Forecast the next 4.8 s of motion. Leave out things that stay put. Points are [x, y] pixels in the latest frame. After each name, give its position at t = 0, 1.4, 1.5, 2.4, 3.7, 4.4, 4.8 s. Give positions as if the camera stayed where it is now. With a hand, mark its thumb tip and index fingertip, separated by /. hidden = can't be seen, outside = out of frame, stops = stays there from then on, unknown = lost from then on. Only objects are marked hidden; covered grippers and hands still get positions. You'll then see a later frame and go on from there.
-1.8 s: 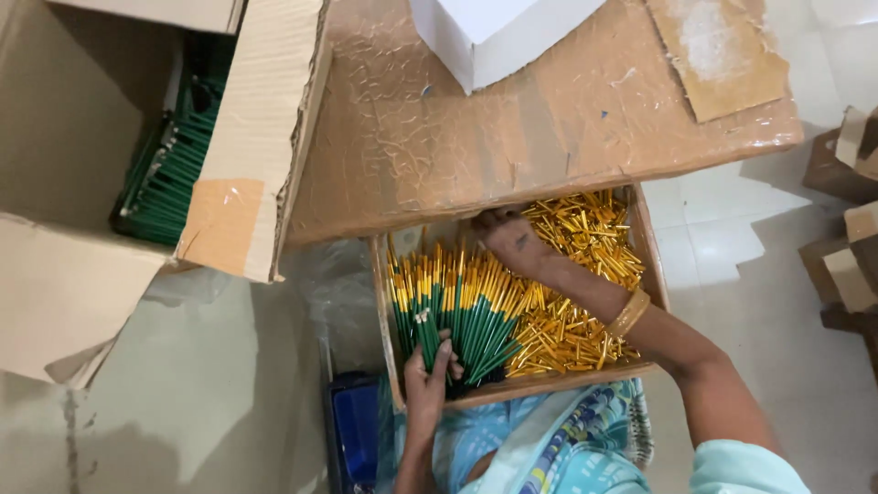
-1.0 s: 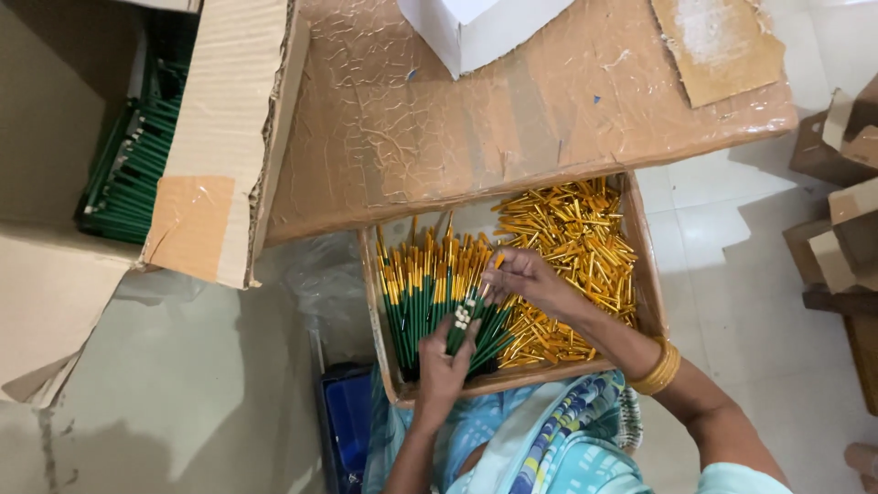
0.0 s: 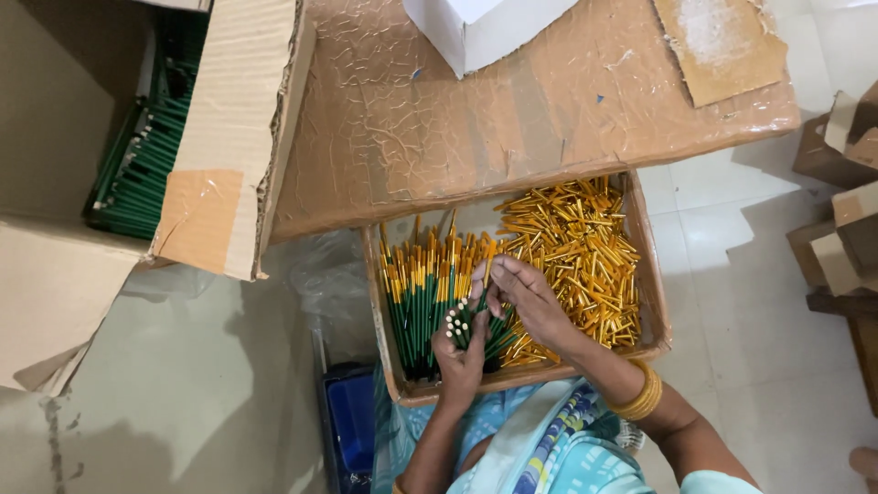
bunch of green brush handles: [460, 329] [459, 345] [462, 344] [460, 328] [434, 296] [449, 255] [448, 247]
green brush handle: [483, 305] [482, 312] [483, 310] [489, 300] [472, 283] [483, 243] [484, 234]
gold brush tip: [488, 266] [485, 286] [486, 283] [500, 261] [482, 240] [487, 196] [487, 189]
left hand: [484, 319]/[481, 307] [478, 324]/[473, 308] [478, 327]/[476, 309] [487, 321]/[484, 302] [470, 295]/[472, 264] [486, 249]/[482, 223] [485, 241]/[480, 214]
right hand: [499, 268]/[480, 279] [499, 284]/[481, 275] [498, 285]/[485, 271] [502, 272]/[496, 267] [527, 235]/[508, 221] [537, 248]/[534, 238] [529, 214]/[531, 204]

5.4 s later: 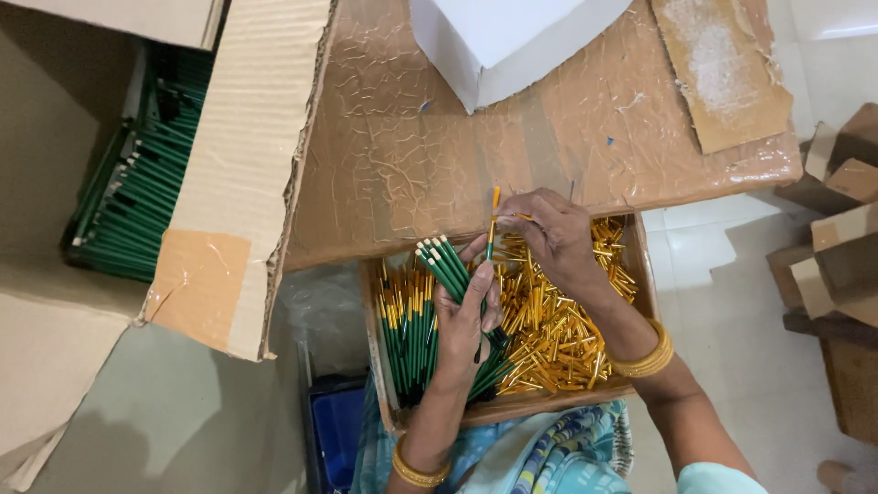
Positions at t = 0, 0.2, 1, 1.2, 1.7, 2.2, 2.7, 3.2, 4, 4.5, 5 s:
bunch of green brush handles: [447, 272] [448, 271] [451, 271] [453, 276] [451, 268] [455, 271] [455, 269] [454, 272] [484, 317] [512, 337] [464, 321]
green brush handle: [488, 261] [490, 259] [491, 260] [494, 261] [493, 256] [495, 256] [495, 256] [493, 258] [517, 298] [525, 303] [506, 306]
gold brush tip: [494, 215] [494, 215] [496, 215] [497, 228] [499, 210] [499, 220] [500, 221] [500, 221] [530, 251] [539, 256] [519, 258]
gold brush tip: [516, 217] [519, 219] [518, 205] [514, 206] [525, 186] [517, 199] [519, 197] [521, 191] hidden hidden hidden
left hand: [488, 269]/[487, 240] [488, 268]/[489, 239] [492, 269]/[492, 240] [492, 273]/[491, 244] [492, 266]/[489, 236] [495, 265]/[493, 237] [496, 265]/[494, 237] [495, 267]/[493, 240] [520, 307]/[514, 277] [514, 326]/[524, 282] [500, 317]/[498, 282]
right hand: [504, 218]/[505, 210] [505, 220]/[506, 216] [506, 208]/[505, 205] [506, 209]/[505, 203] [517, 188]/[508, 194] [508, 200]/[507, 204] [508, 201]/[506, 205] [512, 197]/[503, 202] [548, 284]/[537, 263] [540, 284]/[545, 282] [669, 289]/[660, 295]

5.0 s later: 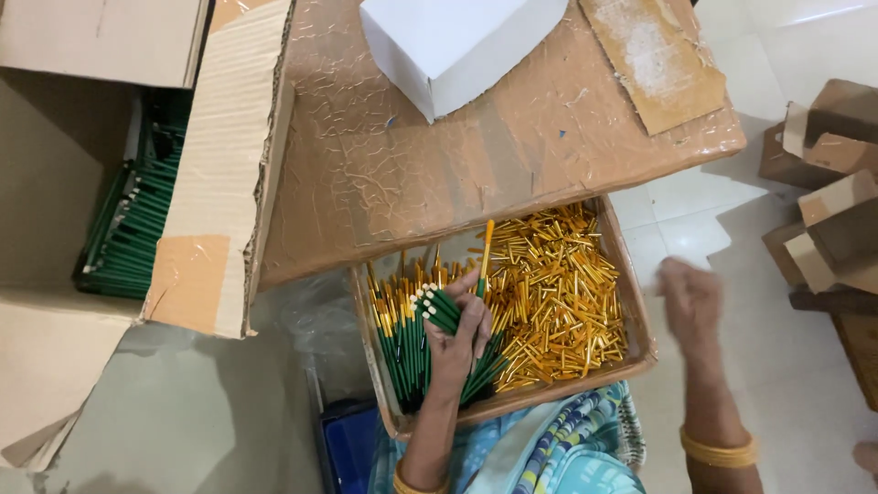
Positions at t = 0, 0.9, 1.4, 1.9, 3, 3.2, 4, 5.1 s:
bunch of green brush handles: [442, 312] [434, 337] [412, 352] [428, 326] [416, 338] [415, 331] [431, 321] [415, 345]
left hand: [474, 304]/[471, 273] [444, 332]/[440, 308] [424, 362]/[424, 353] [451, 337]/[451, 315] [436, 344]/[439, 336] [430, 343]/[430, 328] [461, 328]/[463, 311] [430, 353]/[429, 341]
right hand: [645, 271]/[638, 278] [480, 340]/[476, 340] [499, 248]/[477, 232] [515, 245]/[513, 239] [487, 226]/[485, 226] [484, 230]/[484, 225] [496, 263]/[492, 269] [493, 232]/[485, 225]

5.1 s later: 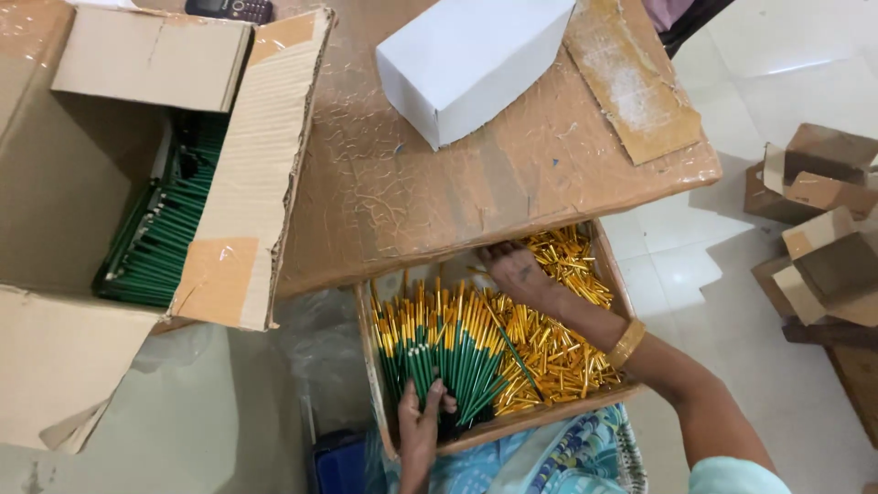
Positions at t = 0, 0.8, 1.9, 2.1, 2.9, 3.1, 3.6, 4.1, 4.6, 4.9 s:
bunch of green brush handles: [421, 375] [442, 361] [418, 373] [428, 354] [457, 352] [436, 345] [415, 374] [443, 339] [449, 342] [472, 361]
left hand: [436, 382]/[435, 371] [468, 366]/[470, 351] [433, 380]/[431, 365] [449, 362]/[448, 342] [475, 351]/[475, 337] [434, 356]/[430, 332] [426, 386]/[430, 375] [463, 353]/[470, 338] [476, 354]/[480, 337] [465, 374]/[463, 348]
right hand: [495, 264]/[488, 258] [497, 300]/[495, 306] [493, 277]/[485, 280] [500, 264]/[489, 259] [494, 313]/[488, 313] [508, 290]/[498, 282] [501, 285]/[509, 290] [503, 280]/[499, 282] [509, 287]/[506, 292] [491, 303]/[491, 301]

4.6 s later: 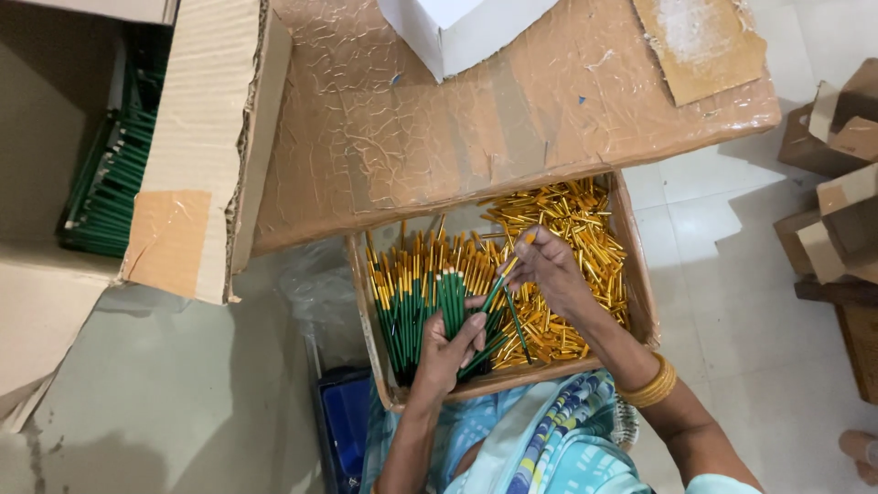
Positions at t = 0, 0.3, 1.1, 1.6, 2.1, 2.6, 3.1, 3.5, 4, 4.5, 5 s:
bunch of green brush handles: [451, 305] [475, 324] [451, 311] [429, 338] [429, 316] [449, 301] [430, 320] [433, 317] [451, 309] [454, 308] [424, 332]
left hand: [480, 319]/[485, 301] [467, 337]/[465, 310] [468, 325]/[475, 308] [439, 333]/[440, 321] [448, 331]/[443, 306] [470, 318]/[477, 302] [437, 324]/[434, 310] [448, 330]/[447, 305] [468, 325]/[474, 313] [473, 324]/[478, 314] [434, 339]/[434, 321]
right hand: [521, 248]/[516, 253] [499, 263]/[498, 260] [499, 262]/[497, 268] [504, 235]/[511, 242] [506, 223]/[504, 215] [506, 252]/[502, 258] [496, 239]/[507, 244] [505, 224]/[503, 211] [507, 260]/[506, 263] [509, 272]/[509, 276] [491, 229]/[502, 240]

